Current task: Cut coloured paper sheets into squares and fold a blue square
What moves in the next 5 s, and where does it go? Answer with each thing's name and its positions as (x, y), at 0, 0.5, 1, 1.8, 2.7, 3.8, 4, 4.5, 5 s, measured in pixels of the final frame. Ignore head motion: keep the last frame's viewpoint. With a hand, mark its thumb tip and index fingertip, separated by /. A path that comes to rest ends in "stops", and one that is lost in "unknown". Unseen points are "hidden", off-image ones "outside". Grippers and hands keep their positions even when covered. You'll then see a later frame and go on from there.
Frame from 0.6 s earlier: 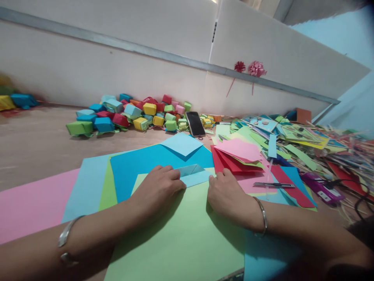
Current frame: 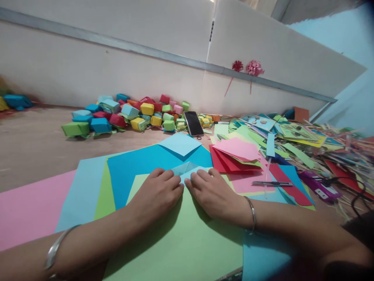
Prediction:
light blue folded paper square: (185, 173) (182, 180) (182, 181) (186, 178) (185, 183) (186, 184) (185, 185) (190, 188) (191, 199)
left hand: (175, 190)/(177, 192) (182, 222)/(176, 192) (171, 217)/(155, 193) (171, 186)/(180, 177) (165, 196)/(170, 203) (169, 197)/(182, 185) (170, 198)/(182, 186) (169, 188)/(182, 183) (174, 183)/(179, 178)
right hand: (194, 185)/(192, 182) (193, 192)/(195, 197) (196, 194)/(199, 202) (197, 181)/(195, 185) (200, 197)/(192, 197) (195, 184)/(188, 182) (189, 180)/(188, 181) (194, 178)/(189, 172) (195, 194)/(196, 183)

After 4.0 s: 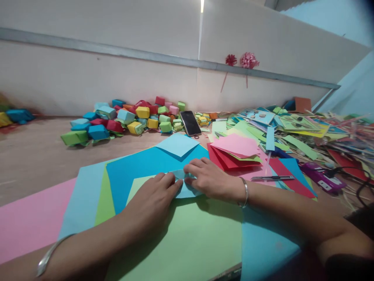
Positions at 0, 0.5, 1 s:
light blue folded paper square: (184, 185) (189, 187) (190, 198)
left hand: (169, 199)/(181, 187) (167, 189)/(180, 183) (171, 184)/(177, 178)
right hand: (187, 180)/(187, 180) (192, 178)/(186, 172) (194, 193)/(195, 182)

